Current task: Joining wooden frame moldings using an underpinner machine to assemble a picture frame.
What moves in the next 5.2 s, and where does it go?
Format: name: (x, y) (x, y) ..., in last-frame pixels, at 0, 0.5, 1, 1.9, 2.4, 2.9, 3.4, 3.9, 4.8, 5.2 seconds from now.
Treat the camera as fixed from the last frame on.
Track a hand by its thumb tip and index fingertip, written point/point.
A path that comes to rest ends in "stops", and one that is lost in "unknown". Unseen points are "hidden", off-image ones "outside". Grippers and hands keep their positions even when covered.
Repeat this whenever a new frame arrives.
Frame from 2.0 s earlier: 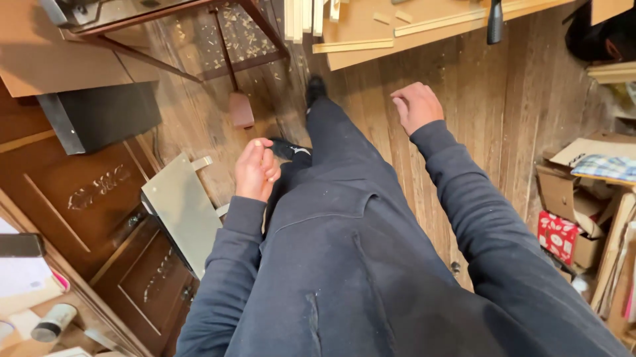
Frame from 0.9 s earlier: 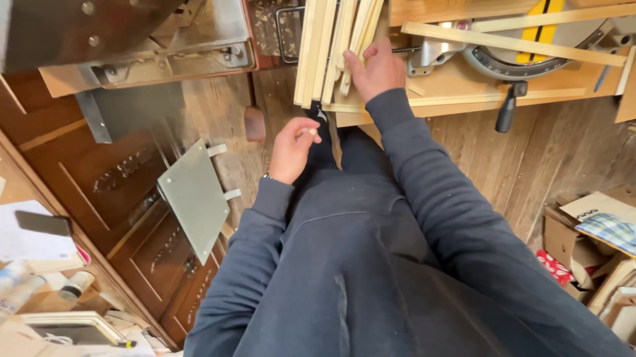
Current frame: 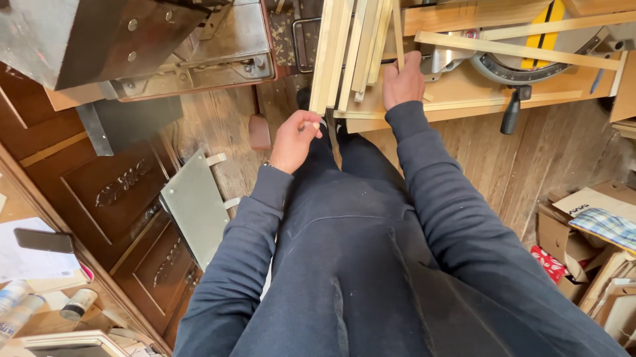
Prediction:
bundle of long pale wooden moldings: (397, 36) (400, 29) (389, 29) (401, 33) (392, 41) (355, 88) (326, 111) (383, 27) (372, 32) (366, 51)
bundle of short pale wooden moldings: hidden hidden hidden (346, 46) (349, 34) (335, 88) (310, 133) (272, 137) (269, 133) (278, 127)
left hand: (315, 125)/(318, 121) (312, 127)/(315, 123) (314, 126)/(317, 123) (350, 81)/(342, 70) (358, 42)/(343, 36) (339, 58)/(329, 63) (304, 112)/(313, 112) (257, 104)/(270, 119) (258, 103)/(270, 117) (279, 103)/(280, 108)
right hand: (393, 63)/(402, 63) (393, 50)/(400, 54) (368, 42)/(381, 49) (374, 54)/(379, 66) (369, 61)/(375, 64) (354, 111)/(359, 108) (319, 147)/(321, 146) (363, 46)/(386, 31) (358, 34)/(362, 35) (360, 52)/(353, 52)

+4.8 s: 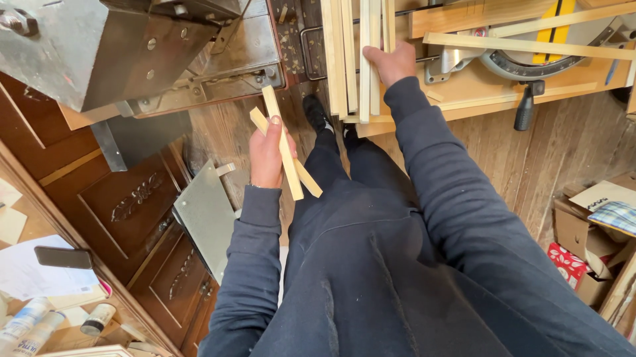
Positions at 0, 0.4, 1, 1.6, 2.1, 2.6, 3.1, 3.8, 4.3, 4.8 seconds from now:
bundle of long pale wooden moldings: (380, 45) (375, 64) (376, 97) (365, 15) (367, 25) (437, 103) (484, 189) (524, 128) (608, 227) (635, 239)
bundle of short pale wooden moldings: (284, 147) (292, 140) (298, 151) (306, 165) (288, 140) (376, 106) (396, 121) (433, 128) (508, 165) (593, 181)
left hand: (273, 118)/(284, 130) (294, 118)/(295, 122) (302, 132)/(305, 134) (322, 164)/(320, 170) (280, 125)/(290, 135) (378, 110)/(368, 109) (415, 127)/(418, 122) (491, 145)/(487, 142) (544, 234)/(532, 226) (600, 215)/(595, 209)
right hand: (367, 48)/(371, 48) (371, 66)/(364, 65) (373, 129)/(366, 121) (346, 48)/(367, 54) (349, 33)/(370, 37) (410, 130)/(420, 124) (471, 215)/(479, 218) (504, 179)/(505, 165) (526, 233)/(522, 236) (566, 230)/(559, 230)

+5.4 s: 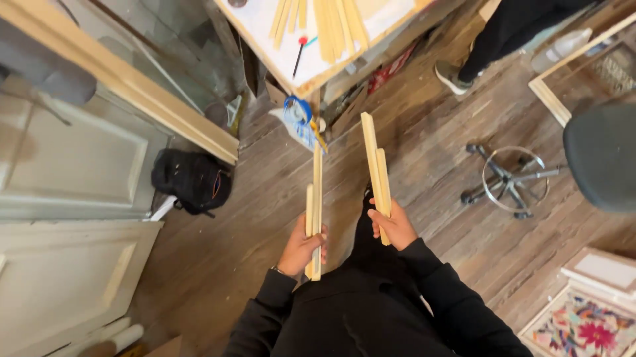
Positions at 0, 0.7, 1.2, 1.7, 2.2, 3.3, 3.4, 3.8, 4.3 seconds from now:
bundle of long pale wooden moldings: (377, 177) (340, 37) (325, 50) (538, 4) hidden hidden hidden hidden hidden
bundle of short pale wooden moldings: (315, 216) (300, 38) (302, 56) outside hidden hidden hidden hidden hidden
left hand: (323, 237)/(320, 222) (314, 76)/(296, 55) (316, 87)/(294, 68) (336, 229)/(334, 229) (441, 229)/(439, 227) (375, 260)/(375, 257) (364, 256)/(365, 254) (353, 259)/(354, 257) (351, 259)/(351, 258)
right hand: (371, 211)/(370, 202) (339, 74)/(350, 54) (325, 89)/(339, 63) (426, 167)/(419, 165) (401, 121)/(394, 121) (111, 183)/(108, 178) (99, 187)/(97, 180) (55, 151)/(59, 145) (69, 97)/(79, 96)

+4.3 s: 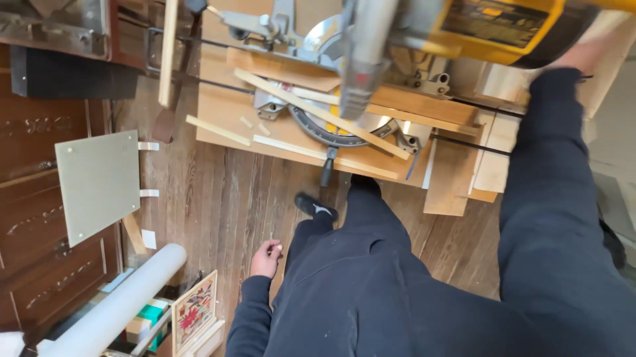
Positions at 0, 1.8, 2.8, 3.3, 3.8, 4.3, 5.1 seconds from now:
short pale wooden molding strip: (218, 131) (218, 131) (224, 106) (278, 114) (271, 112) (225, 129) (196, 112)
long pale wooden molding strip: (324, 157) (324, 157) (324, 157) (324, 157) (320, 121) (271, 123) (202, 120)
left hand: (279, 247)/(279, 243) (194, 195)/(197, 193) (179, 174)/(182, 172) (177, 174)/(180, 171) (175, 169)/(179, 167) (181, 151)/(186, 148) (141, 122)/(171, 122)

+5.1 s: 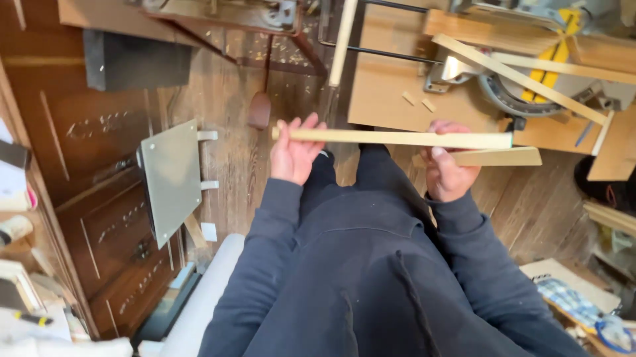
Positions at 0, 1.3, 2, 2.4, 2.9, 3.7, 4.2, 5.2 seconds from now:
short pale wooden molding strip: (482, 158) (299, 155) (358, 12) outside (365, 17) (369, 41) (370, 35) (364, 42)
long pale wooden molding strip: (393, 137) (246, 146) (345, 26) outside (363, 33) (353, 53) (353, 50) (342, 50)
left hand: (280, 125)/(302, 121) (196, 146)/(176, 115) (151, 53)/(144, 36) (227, 4)/outside outside outside outside outside
right hand: (437, 149)/(445, 130) (258, 175)/(253, 158) (304, 18)/(312, 20) outside (314, 7)/(324, 14) (318, 34)/(324, 41) (316, 29)/(321, 35) (312, 29)/(316, 33)

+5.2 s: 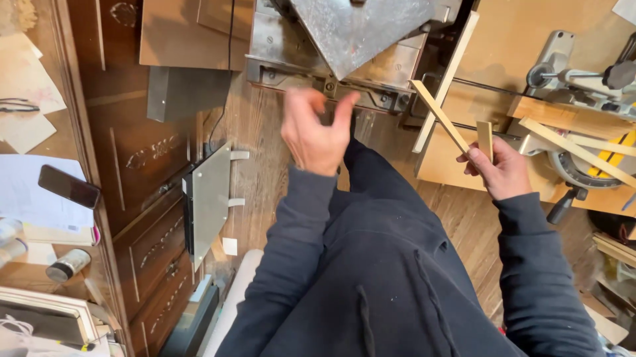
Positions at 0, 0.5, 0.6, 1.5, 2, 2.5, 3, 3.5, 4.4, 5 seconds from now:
short pale wooden molding strip: (485, 143) (487, 142) (488, 142) (477, 133) (475, 138) (475, 138) (504, 104) (465, 73) (522, 95) (507, 49)
long pale wooden molding strip: (465, 149) (468, 148) (469, 148) (458, 141) (458, 147) (458, 146) (485, 111) (482, 86) (507, 92) (525, 64)
left hand: (356, 96)/(325, 98) (363, 62)/(304, 43) (358, 70)/(304, 51) (358, 93)/(352, 72) (357, 98)/(349, 72) (378, 86)/(378, 88) (399, 121)/(403, 112) (407, 99)/(414, 72) (452, 98)/(469, 71) (441, 73)/(450, 48)
right hand: (474, 151)/(470, 149) (476, 149)/(472, 148) (476, 148)/(472, 148) (466, 145)/(463, 145) (464, 146)/(462, 145) (464, 146)/(461, 144) (492, 116)/(491, 115) (463, 86)/(466, 83) (498, 109)/(509, 97) (500, 60)/(508, 66)

